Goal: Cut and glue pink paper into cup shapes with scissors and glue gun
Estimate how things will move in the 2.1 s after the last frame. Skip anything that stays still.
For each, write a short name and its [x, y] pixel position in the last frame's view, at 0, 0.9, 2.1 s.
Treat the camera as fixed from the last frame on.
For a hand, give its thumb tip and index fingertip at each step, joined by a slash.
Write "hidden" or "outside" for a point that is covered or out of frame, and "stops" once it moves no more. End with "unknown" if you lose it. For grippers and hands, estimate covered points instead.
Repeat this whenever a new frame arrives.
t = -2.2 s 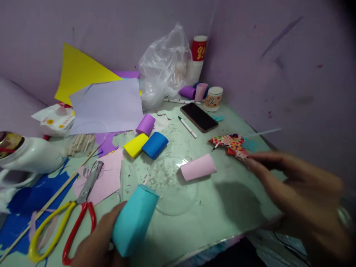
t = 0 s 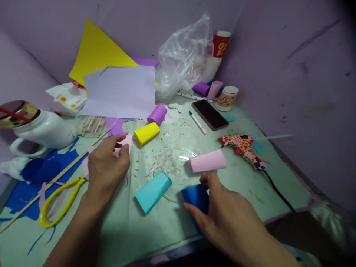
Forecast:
dark blue paper cup: [197, 202] [195, 198] [198, 192]
turquoise paper cup: [153, 192] [157, 191] [160, 195]
left hand: [124, 146]/[124, 136] [156, 196]/[154, 175] [138, 138]/[128, 129]
right hand: [194, 203]/[199, 184] [200, 214]/[205, 201] [204, 115]/[206, 116]

